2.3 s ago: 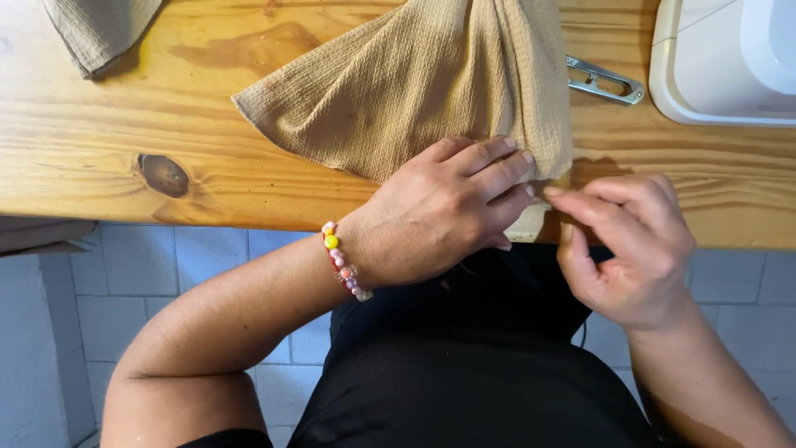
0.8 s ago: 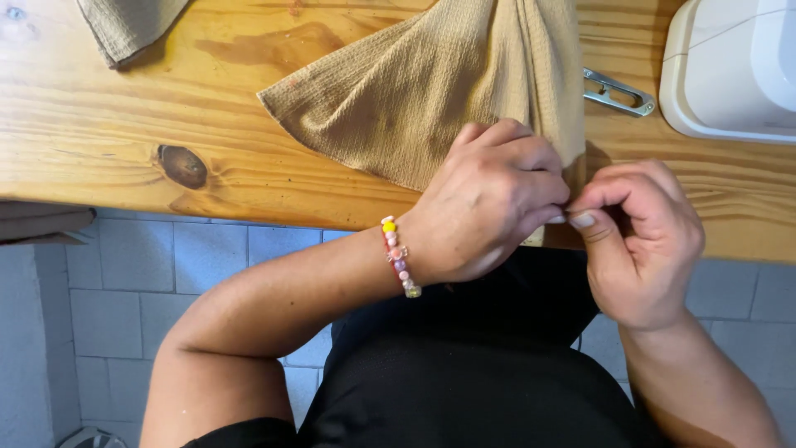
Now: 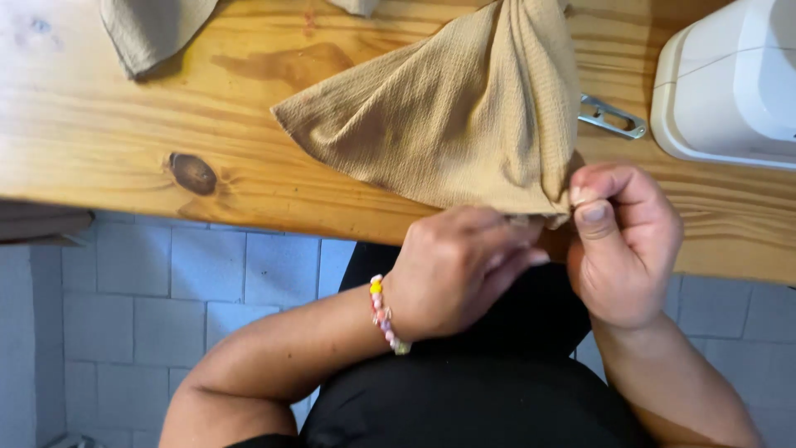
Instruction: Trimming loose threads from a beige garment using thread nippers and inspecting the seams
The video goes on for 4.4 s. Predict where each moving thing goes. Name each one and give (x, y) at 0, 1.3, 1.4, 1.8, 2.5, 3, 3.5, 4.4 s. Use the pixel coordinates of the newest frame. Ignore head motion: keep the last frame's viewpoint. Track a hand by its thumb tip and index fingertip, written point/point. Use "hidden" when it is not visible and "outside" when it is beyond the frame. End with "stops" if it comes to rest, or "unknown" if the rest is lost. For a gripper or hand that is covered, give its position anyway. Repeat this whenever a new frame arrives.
beige textured garment: (479, 100) (472, 77) (472, 76) (475, 74) (469, 75) (474, 78) (478, 74) (480, 74)
left hand: (542, 259)/(539, 235) (492, 191)/(502, 188) (491, 191)/(500, 196) (521, 212)/(509, 178) (526, 221)/(514, 236) (508, 221)/(516, 207) (511, 208)/(519, 179) (535, 206)/(529, 178)
right hand: (593, 202)/(589, 198) (503, 187)/(528, 181) (505, 188)/(529, 186) (514, 195)/(535, 190) (537, 182)/(554, 182) (594, 127)/(603, 118) (558, 191)/(550, 174) (545, 175)/(547, 178)

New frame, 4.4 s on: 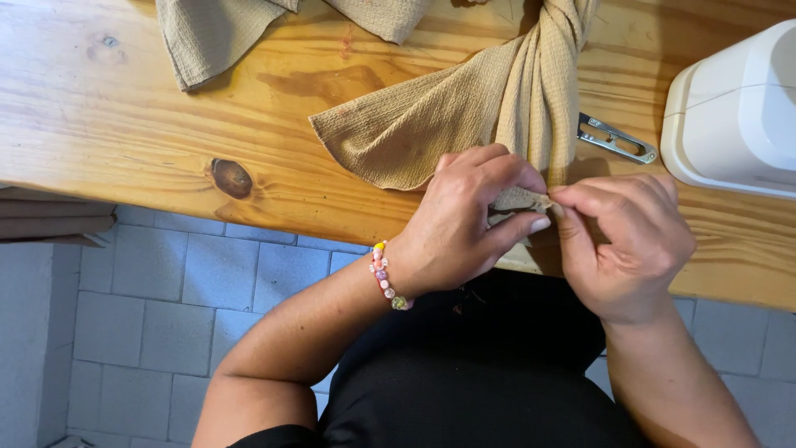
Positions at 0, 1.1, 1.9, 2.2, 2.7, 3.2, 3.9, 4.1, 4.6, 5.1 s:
left hand: (546, 221)/(541, 195) (530, 202)/(535, 201) (541, 208)/(534, 204) (530, 208)/(530, 205) (535, 212)/(530, 211) (535, 215)/(527, 214) (533, 198)/(522, 198) (542, 207)/(525, 194) (533, 222)/(533, 205) (547, 243)/(542, 224)
right hand: (555, 192)/(557, 196) (571, 199)/(565, 193) (555, 198)/(558, 202) (581, 202)/(576, 198) (551, 198)/(553, 207) (552, 200)/(560, 212) (532, 228)/(570, 202) (536, 226)/(569, 200) (568, 200)/(579, 211) (568, 200)/(576, 210)

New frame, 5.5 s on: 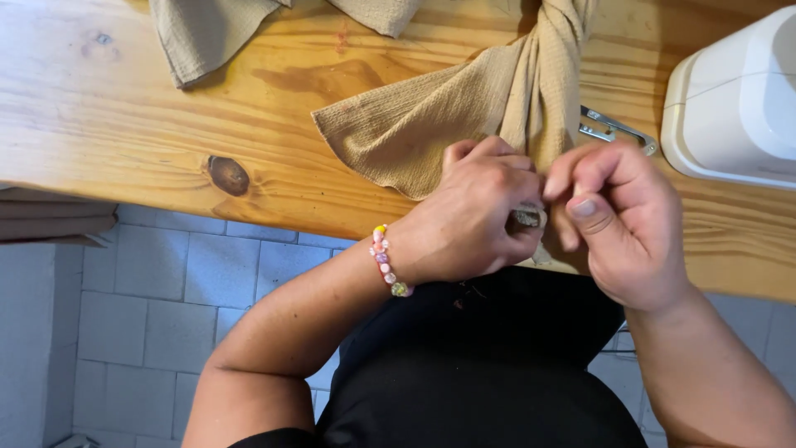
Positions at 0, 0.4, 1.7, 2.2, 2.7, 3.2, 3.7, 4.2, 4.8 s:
left hand: (532, 232)/(525, 220) (534, 222)/(522, 213) (540, 219)/(529, 215) (532, 185)/(531, 188) (522, 199)/(509, 163) (534, 239)/(524, 213) (527, 218)/(526, 210) (528, 212)/(519, 220) (527, 222)/(512, 238)
right hand: (578, 195)/(589, 196) (558, 212)/(574, 211) (555, 206)/(563, 217) (554, 220)/(593, 180) (547, 208)/(555, 217) (537, 225)/(550, 228) (527, 228)/(552, 240) (556, 207)/(565, 212) (561, 236)/(539, 242)

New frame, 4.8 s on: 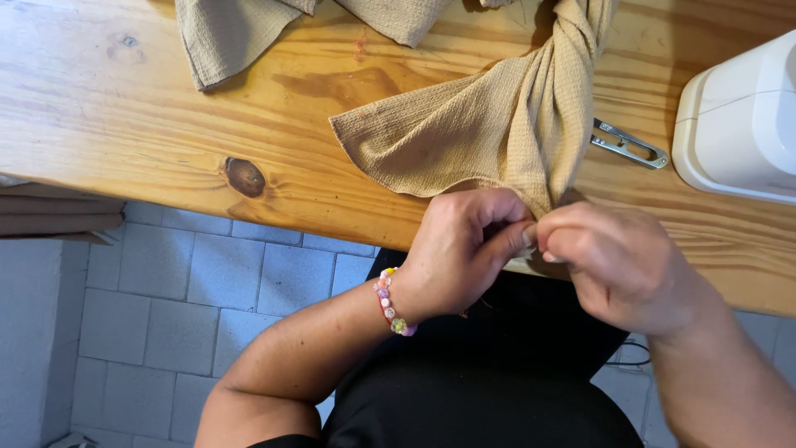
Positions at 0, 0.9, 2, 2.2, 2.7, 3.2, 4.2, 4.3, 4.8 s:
left hand: (538, 229)/(522, 244) (529, 214)/(531, 216) (550, 258)/(554, 256) (567, 284)/(569, 270) (566, 241)/(557, 255) (569, 243)/(564, 257) (565, 242)/(563, 255) stops
right hand: (570, 244)/(549, 249) (675, 219)/(633, 214) (591, 236)/(590, 250) (592, 237)/(597, 254) (583, 239)/(585, 245) (584, 248)/(587, 252) (588, 232)/(584, 251) (584, 235)/(585, 250) (594, 232)/(594, 228)

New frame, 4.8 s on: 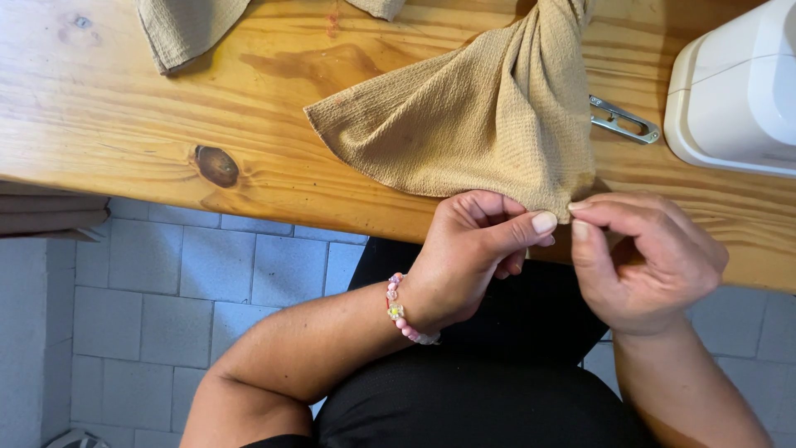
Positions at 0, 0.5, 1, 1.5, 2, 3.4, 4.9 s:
left hand: (550, 220)/(547, 233) (550, 218)/(548, 233) (551, 217)/(535, 225) (551, 217)/(534, 227) (550, 217)/(546, 219) (549, 214)/(548, 222) (554, 218)/(567, 204)

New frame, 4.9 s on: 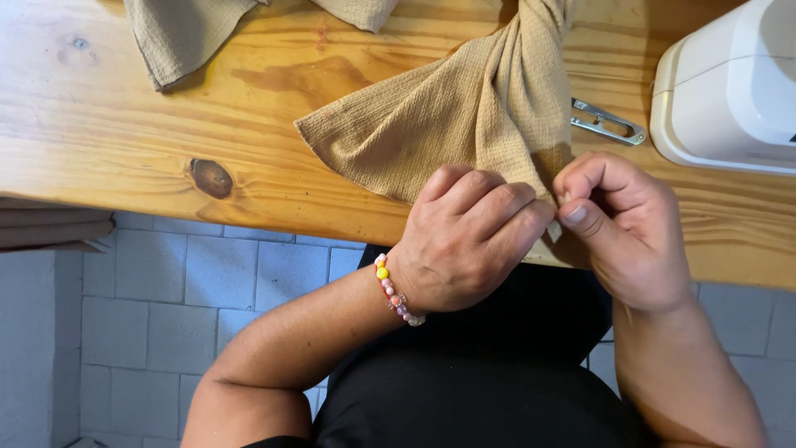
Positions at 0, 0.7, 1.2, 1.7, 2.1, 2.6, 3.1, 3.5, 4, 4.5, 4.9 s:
beige textured garment: (485, 97) (478, 97) (476, 93) (476, 94) (476, 95) (476, 96) (477, 95) (476, 95) (475, 96) (464, 94) (462, 97)
left hand: (536, 221)/(550, 206) (541, 222)/(558, 209) (527, 214)/(519, 214) (518, 204)/(526, 205) (508, 209)/(522, 197) (526, 219)/(529, 208) (522, 208)/(513, 207) (513, 199)/(521, 199) (507, 208)/(502, 177) (492, 206)/(489, 209) (493, 215)/(477, 236)
right hand: (562, 202)/(574, 213) (560, 224)/(575, 219) (566, 198)/(581, 193) (534, 215)/(552, 207) (544, 195)/(557, 198) (540, 202)/(554, 208) (541, 201)/(552, 210) (580, 182)/(591, 187) (535, 193)/(548, 200) (508, 193)/(519, 197) (503, 194)/(532, 183)

